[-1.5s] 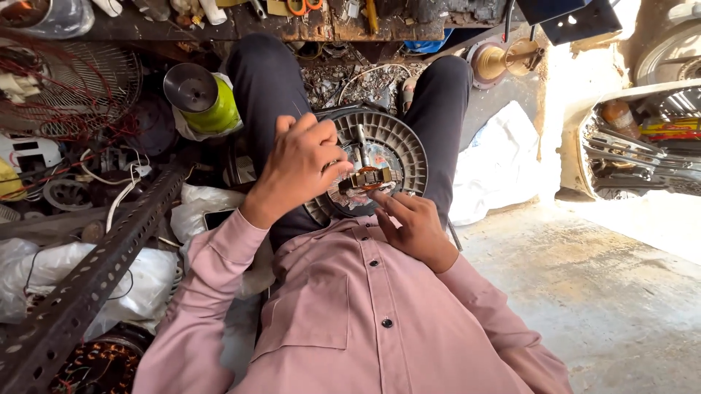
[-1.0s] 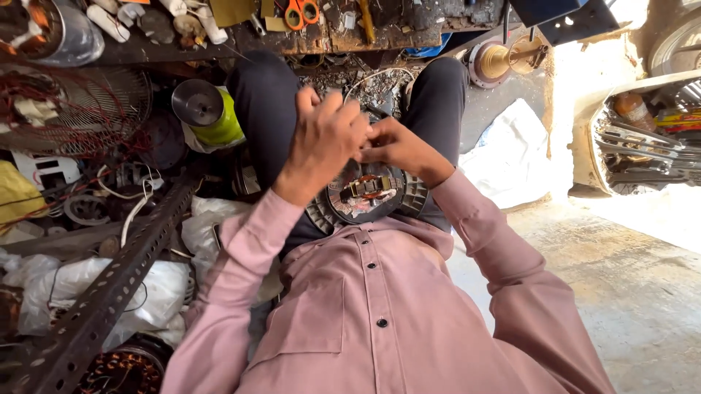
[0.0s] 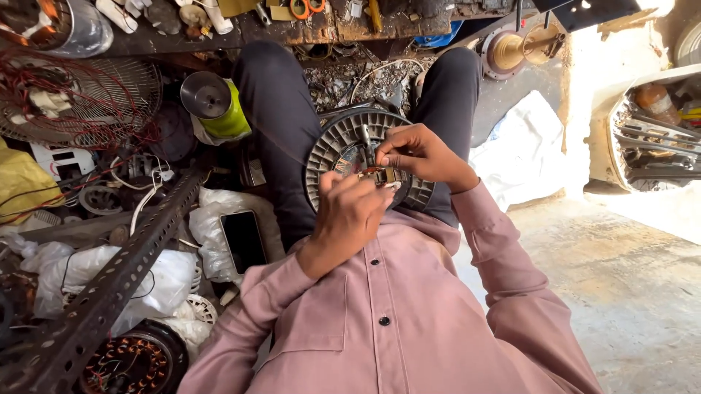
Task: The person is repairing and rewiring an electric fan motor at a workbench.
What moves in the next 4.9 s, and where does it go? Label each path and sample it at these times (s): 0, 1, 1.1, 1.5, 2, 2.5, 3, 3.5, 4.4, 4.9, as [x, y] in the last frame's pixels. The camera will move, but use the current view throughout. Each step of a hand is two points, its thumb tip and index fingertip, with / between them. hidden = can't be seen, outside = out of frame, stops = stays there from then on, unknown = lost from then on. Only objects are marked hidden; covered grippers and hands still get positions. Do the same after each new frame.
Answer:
thin copper winding wire: [278, 142] [271, 78] [273, 66] [281, 140] [267, 117] [257, 98] [255, 143] [248, 138] [274, 126] [268, 156]
left hand: [390, 200]/[392, 195] [365, 127]/[356, 128] [369, 117]/[362, 121] [385, 212]/[388, 199] [367, 168]/[355, 172] [357, 152]/[344, 150] [344, 184]/[331, 182] [343, 160]/[332, 164] [392, 199]/[387, 190] [359, 204]/[359, 200]
right hand: [383, 159]/[380, 161] [380, 139]/[383, 139] [362, 155]/[361, 146] [386, 170]/[380, 164] [390, 211]/[387, 186] [387, 153]/[388, 144] [370, 183]/[371, 179] [384, 193]/[383, 185] [382, 165]/[378, 163] [385, 202]/[376, 194]

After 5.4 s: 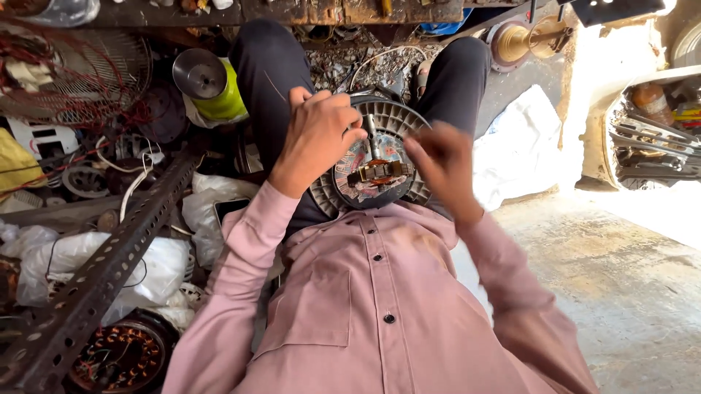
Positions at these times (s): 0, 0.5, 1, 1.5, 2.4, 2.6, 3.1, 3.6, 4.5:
thin copper winding wire: [275, 88] [280, 106] [267, 141] [283, 64] [276, 138] [268, 106] [295, 45] [277, 140] [290, 40]
left hand: [366, 133]/[354, 129] [403, 185]/[398, 184] [367, 195]/[364, 192] [374, 117]/[363, 118] [372, 204]/[369, 202] [361, 173]/[351, 181] [386, 102]/[380, 107] [386, 215]/[385, 205] [392, 107]/[380, 107]
right hand: [406, 142]/[413, 144] [391, 158]/[386, 151] [392, 199]/[385, 182] [387, 122]/[387, 116] [394, 202]/[385, 191] [392, 201]/[386, 184] [377, 134]/[373, 123] [390, 157]/[386, 153] [375, 138]/[373, 129]

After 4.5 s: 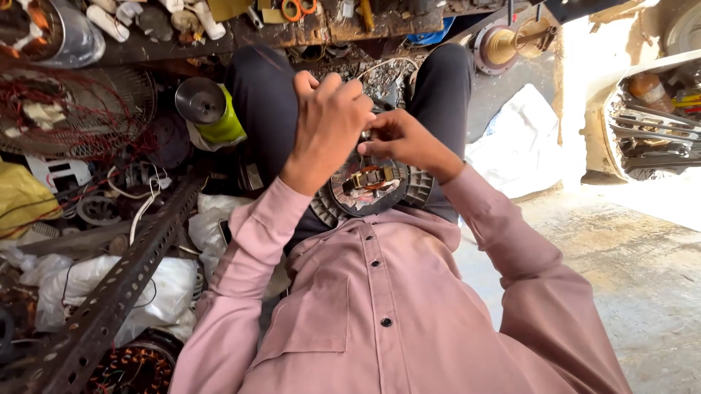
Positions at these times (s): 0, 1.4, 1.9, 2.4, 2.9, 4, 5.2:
thin copper winding wire: [276, 63] [280, 72] [269, 133] [277, 138] [266, 81] [233, 197] [266, 80]
fan motor stator with shaft on round ribbed base: [370, 178] [370, 178] [367, 170] [369, 171] [366, 175] [346, 206] [373, 183]
left hand: [374, 116]/[363, 117] [371, 120]/[367, 119] [382, 203]/[382, 188] [347, 183]/[339, 184] [361, 126]/[352, 127] [329, 224]/[322, 219] [359, 125]/[345, 126]
right hand: [363, 147]/[361, 139] [366, 142]/[360, 140] [380, 159]/[372, 157] [380, 202]/[371, 183] [375, 129]/[372, 123] [362, 236]/[356, 222] [362, 152]/[358, 149]

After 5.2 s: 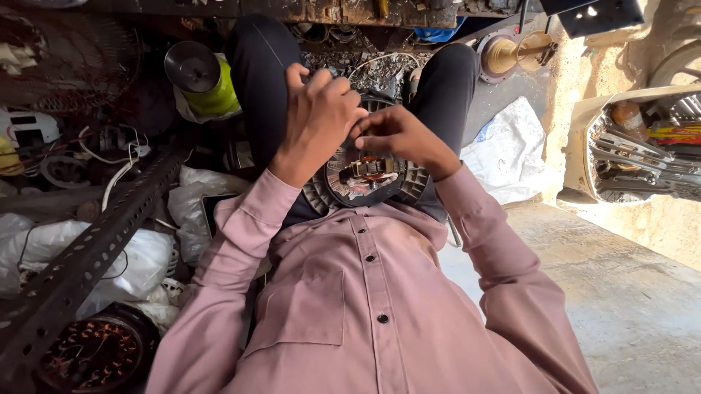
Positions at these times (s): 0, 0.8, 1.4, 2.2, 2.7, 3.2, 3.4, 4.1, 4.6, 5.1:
thin copper winding wire: [269, 47] [261, 145] [276, 39] [263, 129] [249, 85] [265, 148] [255, 148] [230, 85] hidden hidden
left hand: [364, 109]/[349, 108] [356, 209]/[351, 204] [367, 106]/[356, 106] [357, 200]/[355, 192] [344, 132]/[336, 132] [347, 241]/[344, 232] [341, 227]/[336, 221] [337, 122]/[328, 120] [357, 145]/[346, 145] [336, 159]/[328, 153]
right hand: [362, 137]/[358, 134] [381, 194]/[373, 180] [362, 135]/[359, 128] [377, 193]/[373, 175] [383, 182]/[385, 175] [358, 184]/[364, 174] [366, 191]/[370, 183] [387, 163]/[388, 160] [352, 159]/[347, 157] [358, 151]/[357, 148]

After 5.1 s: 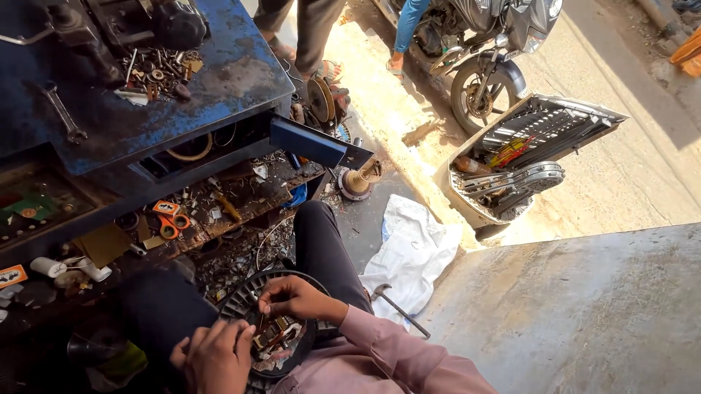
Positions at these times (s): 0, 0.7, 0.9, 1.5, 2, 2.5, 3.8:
thin copper winding wire: hidden [160, 334] [148, 335] [171, 363] [164, 346] [162, 379] [181, 333]
left hand: [251, 330]/[244, 329] [251, 317]/[248, 321] [259, 323]/[261, 322] [289, 367]/[279, 342] [295, 369]/[284, 345] [282, 387]/[277, 379] [290, 377]/[286, 371]
right hand: [266, 313]/[265, 312] [261, 312]/[262, 313] [260, 311]/[260, 310] [264, 309]/[267, 306] [267, 312]/[270, 308] [293, 346]/[281, 339] [282, 352]/[274, 344]

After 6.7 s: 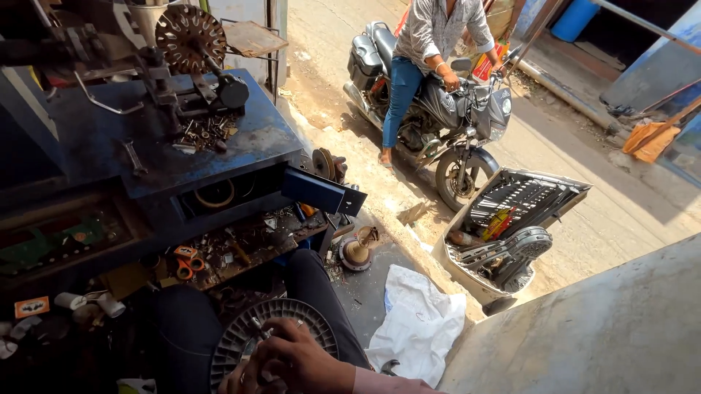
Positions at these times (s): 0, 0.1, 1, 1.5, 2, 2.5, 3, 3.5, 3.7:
left hand: [272, 376]/[267, 361] [279, 375]/[275, 369] [277, 382]/[271, 376] [282, 384]/[277, 380] [279, 393]/[283, 380] outside/[280, 384] [276, 393]/[275, 383] stops
right hand: [269, 370]/[262, 356] [269, 367]/[262, 353] [263, 366]/[256, 345] [264, 364]/[259, 348] [280, 358]/[280, 333] [276, 350]/[273, 331] [274, 348]/[277, 339] stops

